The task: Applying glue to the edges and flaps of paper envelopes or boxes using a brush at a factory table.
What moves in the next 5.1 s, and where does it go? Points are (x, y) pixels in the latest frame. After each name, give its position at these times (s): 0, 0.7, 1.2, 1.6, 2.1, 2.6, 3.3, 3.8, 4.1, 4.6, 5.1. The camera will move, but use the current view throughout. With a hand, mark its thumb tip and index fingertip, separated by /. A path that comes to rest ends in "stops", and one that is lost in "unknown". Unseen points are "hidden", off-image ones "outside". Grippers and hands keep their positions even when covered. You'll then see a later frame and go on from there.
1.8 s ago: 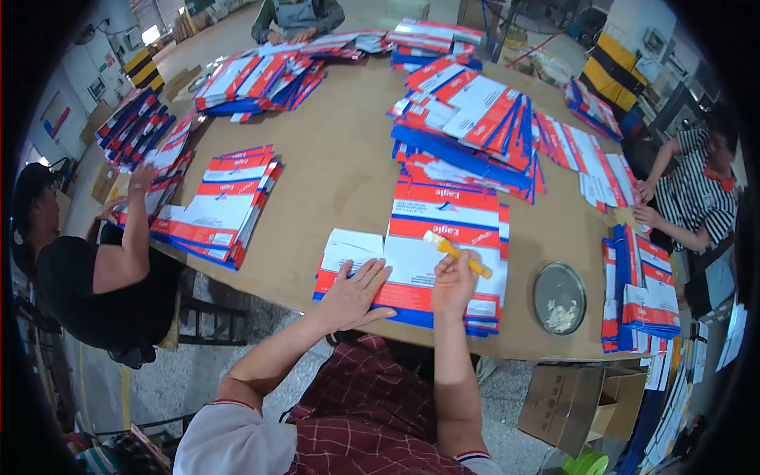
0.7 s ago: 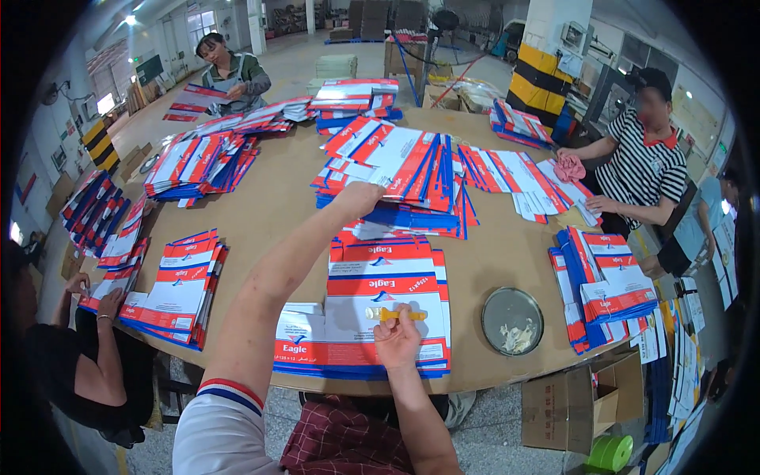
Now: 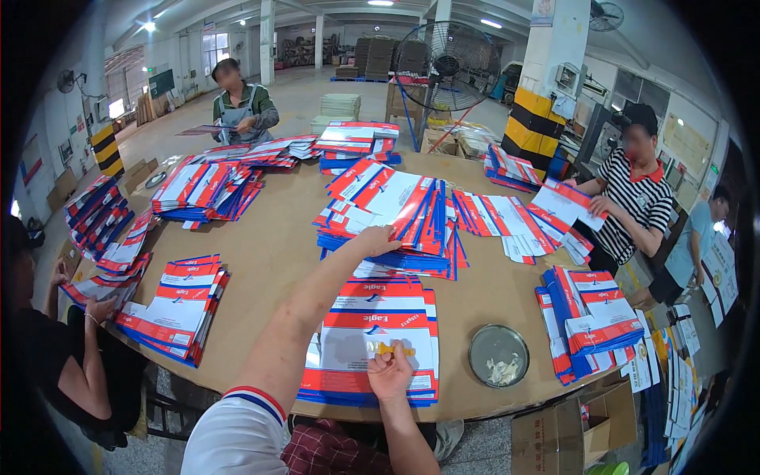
yellow glue brush: (392, 349) (397, 380) (400, 372) (398, 365) (395, 362) (396, 362) (386, 354) (388, 358) (407, 346) (394, 368) (403, 374)
flat red, white and blue carton: (382, 197) (354, 325) (377, 343) stops
left hand: (401, 244)/(388, 230) (264, 384)/(273, 366) (292, 376)/(293, 365) (297, 366)/(290, 352) (296, 365)/(287, 351) (300, 366)/(291, 353) (289, 358)/(283, 345) (290, 362)/(284, 347) (300, 368)/(295, 357) (305, 363)/(308, 340) (297, 371)/(299, 367)
right hand: (402, 344)/(395, 344) (411, 380)/(408, 377) (408, 367)/(405, 369) (404, 358)/(399, 360) (400, 356)/(396, 357) (404, 356)/(400, 358) (388, 346)/(384, 349) (391, 351)/(386, 355) (410, 344)/(407, 350) (406, 362)/(403, 362) (411, 368)/(409, 368)

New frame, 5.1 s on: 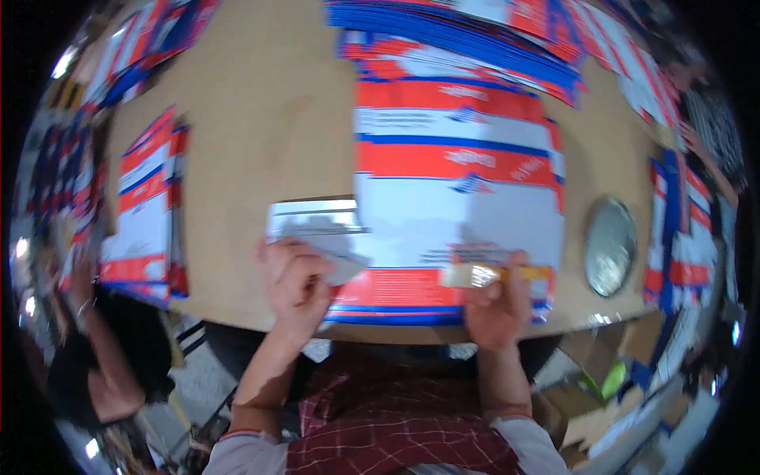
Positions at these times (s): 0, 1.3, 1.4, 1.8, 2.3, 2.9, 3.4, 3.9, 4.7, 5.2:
yellow glue brush: (494, 274) (624, 291) (630, 284) (438, 211) (436, 198) (428, 180) (426, 171) hidden hidden (459, 222)
flat red, white and blue carton: (457, 204) (440, 208) (444, 206) (451, 202) (446, 205) (441, 195) (441, 188) (365, 193) (389, 202) (404, 207)
left hand: (313, 272)/(316, 272) (283, 262)/(285, 256) (281, 259)/(284, 253) (286, 244)/(289, 241) (297, 226)/(300, 222) (294, 213)/(300, 202) (288, 221)/(291, 214) (355, 217)/(349, 209) (369, 206)/(359, 177) (332, 242)/(332, 235)
right hand: (509, 266)/(504, 264) (623, 283)/(616, 279) (634, 278)/(625, 274) (475, 200)/(455, 208) (461, 187)/(436, 191) (463, 172)/(425, 161) (437, 170)/(409, 180) (498, 140)/(494, 154) (481, 168)/(469, 197) (492, 208)/(477, 212)

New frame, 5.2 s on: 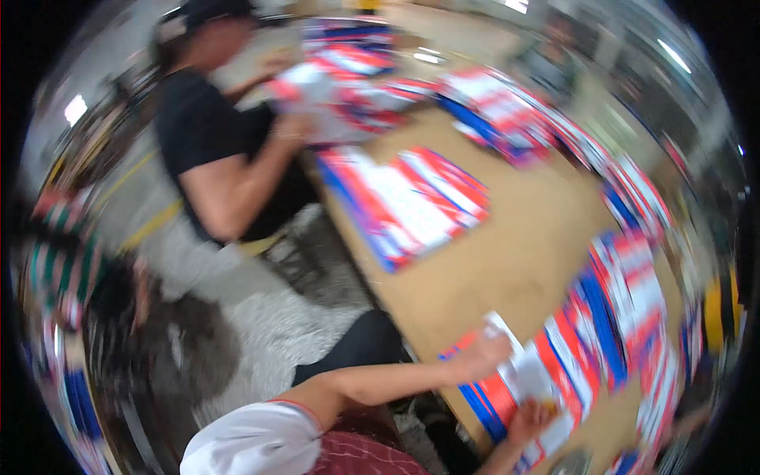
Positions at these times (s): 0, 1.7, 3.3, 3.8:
yellow glue brush: (543, 407) (522, 412) (533, 397) (531, 401)
right hand: (559, 414)/(556, 409) (523, 408)/(514, 411) (531, 392)/(527, 389) (543, 394)/(520, 392)

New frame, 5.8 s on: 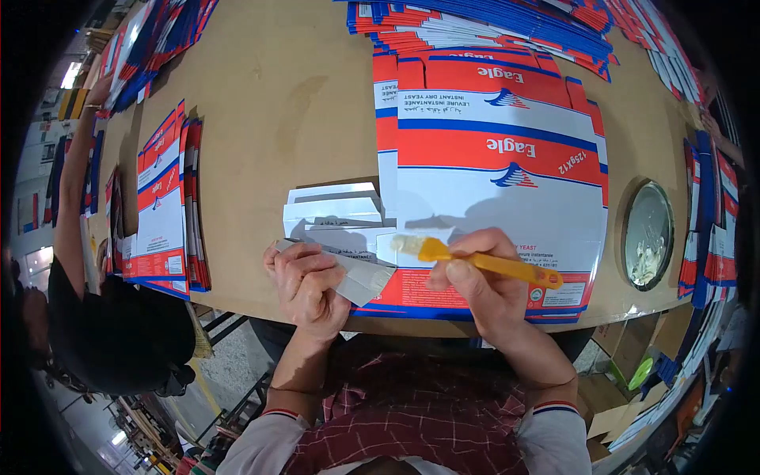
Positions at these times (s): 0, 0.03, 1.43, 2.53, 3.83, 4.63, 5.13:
yellow glue brush: (475, 260) (475, 261) (458, 253) (466, 265) (505, 225) (502, 221) (498, 244)
flat red, white and blue carton: (496, 192) (497, 192) (493, 191) (497, 190) (493, 183) (477, 176) (477, 176)
left hand: (341, 277)/(340, 276) (340, 277)/(340, 275) (334, 272)/(338, 273) (339, 267)/(338, 270) (345, 242)/(337, 235) (536, 4)/outside outside
right hand: (467, 259)/(448, 260) (469, 256)/(452, 256) (438, 249)/(431, 260) (448, 261)/(440, 269) (517, 214)/(504, 219) (507, 202)/(493, 231) (512, 227)/(496, 251)

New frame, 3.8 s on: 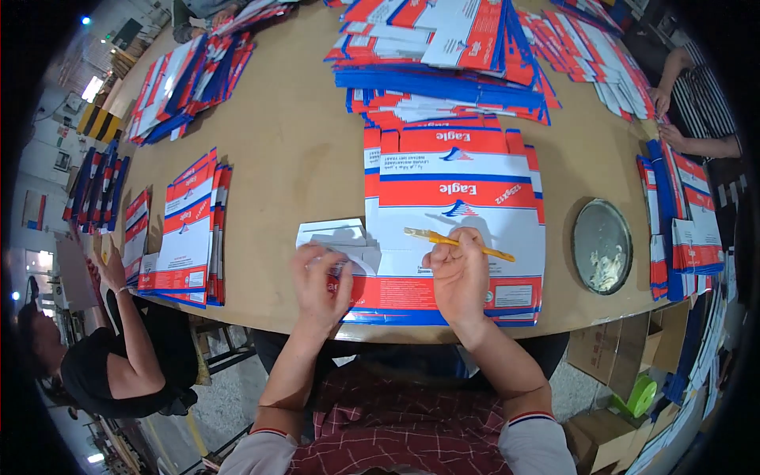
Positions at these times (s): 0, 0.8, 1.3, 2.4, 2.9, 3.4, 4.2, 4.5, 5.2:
yellow glue brush: (458, 243) (458, 244) (454, 257) (479, 280) (460, 279) (471, 269) (427, 253) (423, 257) (419, 272)
flat red, white and blue carton: (442, 21) (458, 3) (479, 14) (460, 228) (469, 227) (457, 224) (447, 221) stops
left hand: (341, 265)/(335, 256) (483, 72)/(474, 49) (399, 69)/(403, 51) (353, 263)/(364, 231) (330, 266)/(349, 233) (337, 267)/(352, 248) (347, 275)/(353, 265) stops
right hand: (467, 234)/(457, 239) (461, 228)/(452, 251) (462, 243)/(454, 264) (460, 267)/(462, 282) (462, 264)/(458, 279) (471, 257)/(468, 267) (419, 244)/(409, 256) (410, 252)/(409, 259) (403, 268)/(405, 268)

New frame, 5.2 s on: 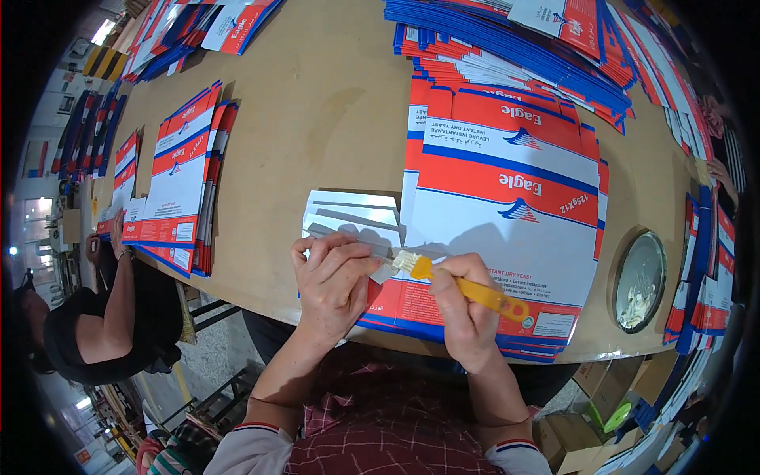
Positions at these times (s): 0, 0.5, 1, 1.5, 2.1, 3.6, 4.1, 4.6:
yellow glue brush: (461, 285) (461, 297) (455, 298) (453, 290) (461, 281) (524, 248) (529, 257) (541, 265)
flat red, white and blue carton: (540, 11) (540, 11) (540, 11) (540, 11) (540, 11) (540, 11) (540, 11) outside
left hand: (361, 268)/(373, 263) (362, 268)/(375, 262) (361, 266)/(373, 263) (361, 267)/(374, 261) (359, 267)/(373, 262) (391, 263)/(400, 240) (544, 51)/outside (497, 18)/(496, 14)
right hand: (442, 277)/(444, 275) (434, 289)/(434, 286) (425, 296)/(425, 291) (425, 291)/(425, 283) (443, 278)/(435, 273) (540, 251)/(524, 242) (549, 260)/(539, 251) (560, 266)/(551, 264)

